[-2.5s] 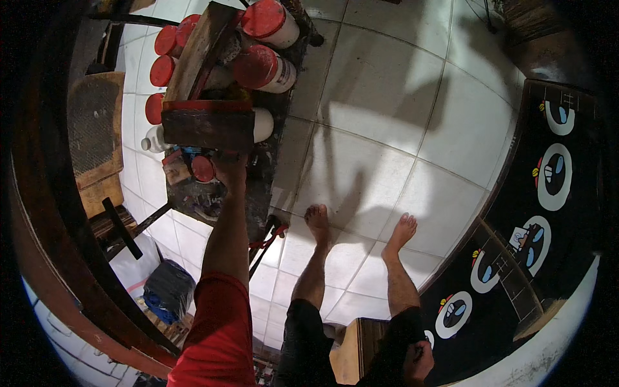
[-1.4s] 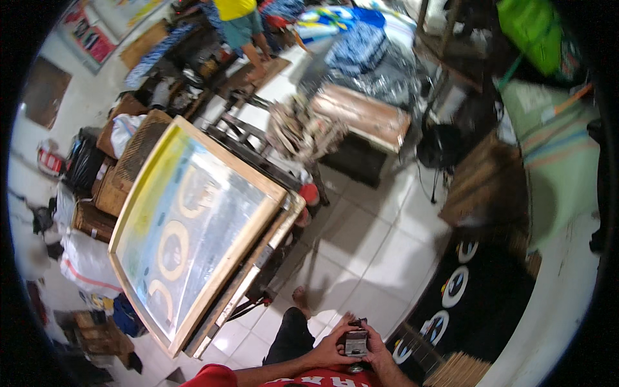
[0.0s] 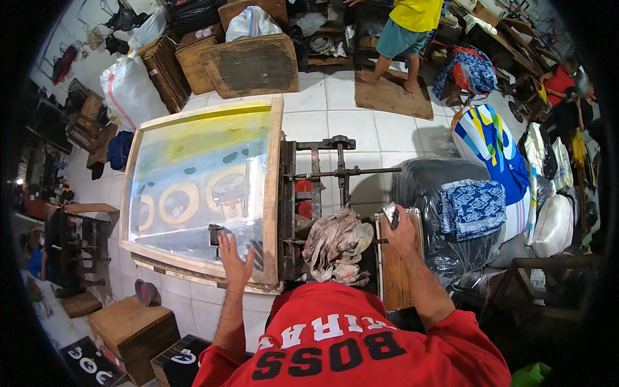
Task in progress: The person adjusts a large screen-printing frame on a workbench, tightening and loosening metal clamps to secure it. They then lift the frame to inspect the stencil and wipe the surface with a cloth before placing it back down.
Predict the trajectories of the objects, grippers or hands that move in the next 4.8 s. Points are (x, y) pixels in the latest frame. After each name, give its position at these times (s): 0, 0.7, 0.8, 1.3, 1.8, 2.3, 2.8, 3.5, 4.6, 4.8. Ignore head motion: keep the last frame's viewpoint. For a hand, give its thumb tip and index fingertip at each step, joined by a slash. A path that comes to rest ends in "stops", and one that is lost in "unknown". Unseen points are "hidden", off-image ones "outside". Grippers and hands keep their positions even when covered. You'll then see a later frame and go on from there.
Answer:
metal screw clamp: (392, 215) (387, 214) (388, 214) (387, 214) (387, 213) (390, 213) (405, 209) (403, 208) stops
left hand: (250, 250)/(232, 234) (281, 223)/(262, 219) (285, 221)/(263, 216) (284, 224)/(264, 216) (284, 223)/(270, 217) (287, 225)/(273, 222) (285, 222)/(266, 212) (282, 254)/(268, 245) (284, 227)/(269, 217) (287, 228)/(272, 217)

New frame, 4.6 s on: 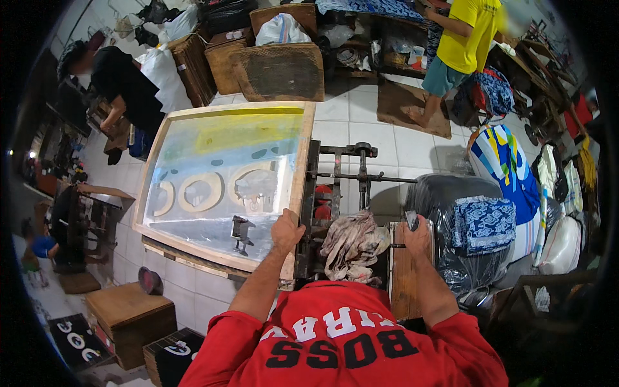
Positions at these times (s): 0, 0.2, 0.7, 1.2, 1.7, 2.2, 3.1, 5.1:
metal screw clamp: (412, 221) (414, 218) (360, 167) (314, 149) (314, 155) stops
left hand: (303, 226)/(289, 215) (305, 227)/(291, 215) (310, 229)/(295, 218) (313, 233)/(296, 221) (310, 234)/(295, 221) (308, 235)/(293, 223) (310, 174)/(290, 156) (313, 173)/(293, 148)
right hand: (407, 224)/(418, 216) (409, 223)/(421, 213) (353, 177)/(361, 160) (315, 159)/(314, 139) (321, 149)/(330, 137) (323, 157)/(338, 147) (307, 161)/(328, 156) (328, 151)/(329, 154)

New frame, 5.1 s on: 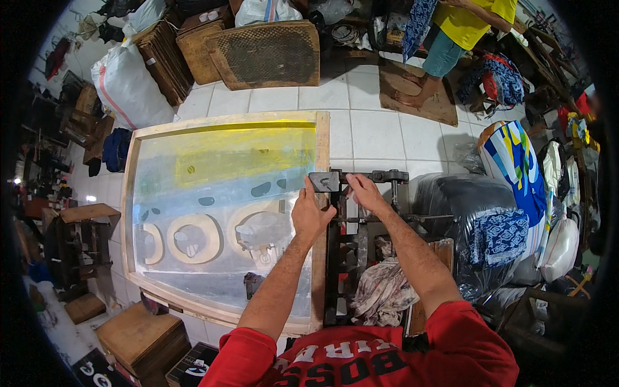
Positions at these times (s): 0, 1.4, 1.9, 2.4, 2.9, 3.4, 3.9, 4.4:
metal screw clamp: (325, 182) (326, 181) (327, 179) (335, 176) (340, 170) (339, 172) (339, 172) (329, 178)
left hand: (332, 209)/(303, 177) (332, 209)/(304, 177) (221, 258)/(195, 255) (200, 288)/(184, 300) (202, 287)/(184, 300) (199, 287)/(182, 300) (200, 288)/(182, 300) (206, 283)/(193, 284)
right hand: (349, 178)/(348, 177) (349, 170)/(352, 179) (348, 168)/(351, 174) (357, 165)/(361, 171) (363, 159)/(365, 164) (360, 162)/(362, 173) (361, 157)/(363, 170) (351, 171)/(354, 172)

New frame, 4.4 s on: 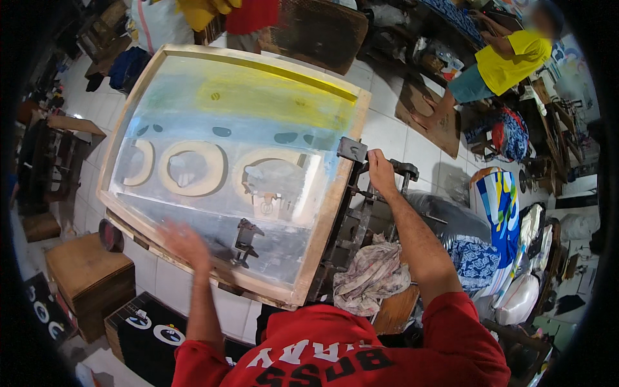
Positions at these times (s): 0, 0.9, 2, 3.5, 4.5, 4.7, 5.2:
metal screw clamp: (246, 239) (246, 239) (242, 223) (298, 274) (318, 242) (314, 238) (315, 237)
wooden screen-printing frame: (230, 166) (246, 164) (231, 172) stops
left hand: (188, 221)/(172, 218) (344, 211)/(335, 183) (246, 217)/(230, 203) (286, 275)/(278, 268) (308, 242)/(301, 234) stops
right hand: (371, 152)/(371, 155) (370, 150)/(365, 165) (393, 245)/(373, 242) (318, 283)/(317, 273) (336, 253)/(344, 238) (336, 250)/(341, 235) (338, 240)/(335, 236)

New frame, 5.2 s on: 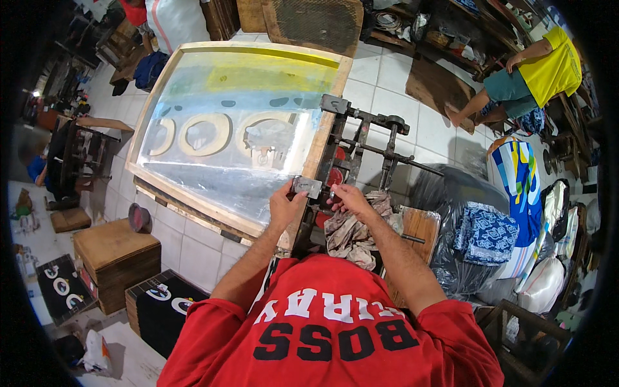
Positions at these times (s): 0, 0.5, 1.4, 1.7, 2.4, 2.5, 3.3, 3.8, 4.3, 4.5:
metal screw clamp: (308, 187) (308, 185) (310, 185) (311, 185) (313, 188) (316, 188) (320, 190) (320, 189) (321, 189) (315, 188)
left hand: (302, 192)/(295, 183) (303, 191)/(293, 177) (312, 202)/(292, 177) (313, 201)/(293, 176) (193, 189)/(174, 197) stops
right hand: (330, 191)/(330, 190) (330, 199)/(332, 188) (331, 184)/(332, 189) (331, 178)/(334, 188) (337, 188)/(340, 194) (341, 186)/(343, 194) (344, 188)/(345, 201) (346, 186)/(344, 202) (348, 187)/(344, 202) (343, 183)/(346, 197)

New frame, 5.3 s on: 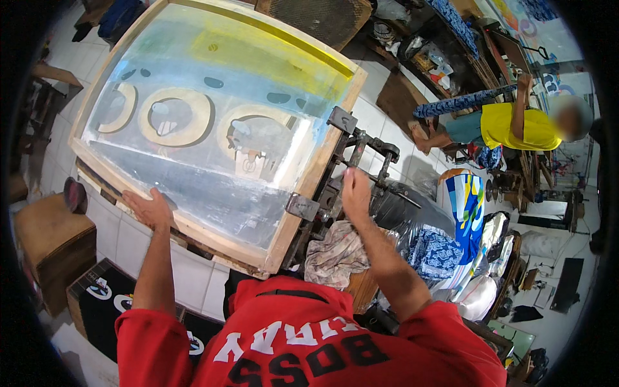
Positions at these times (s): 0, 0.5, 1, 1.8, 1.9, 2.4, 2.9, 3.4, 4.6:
right hand: (346, 172)/(345, 173) (364, 127)/(359, 133) (359, 126)/(351, 142) (359, 127)/(353, 140) (363, 124)/(359, 136) (323, 207)/(321, 215) (325, 200)/(319, 220) stops

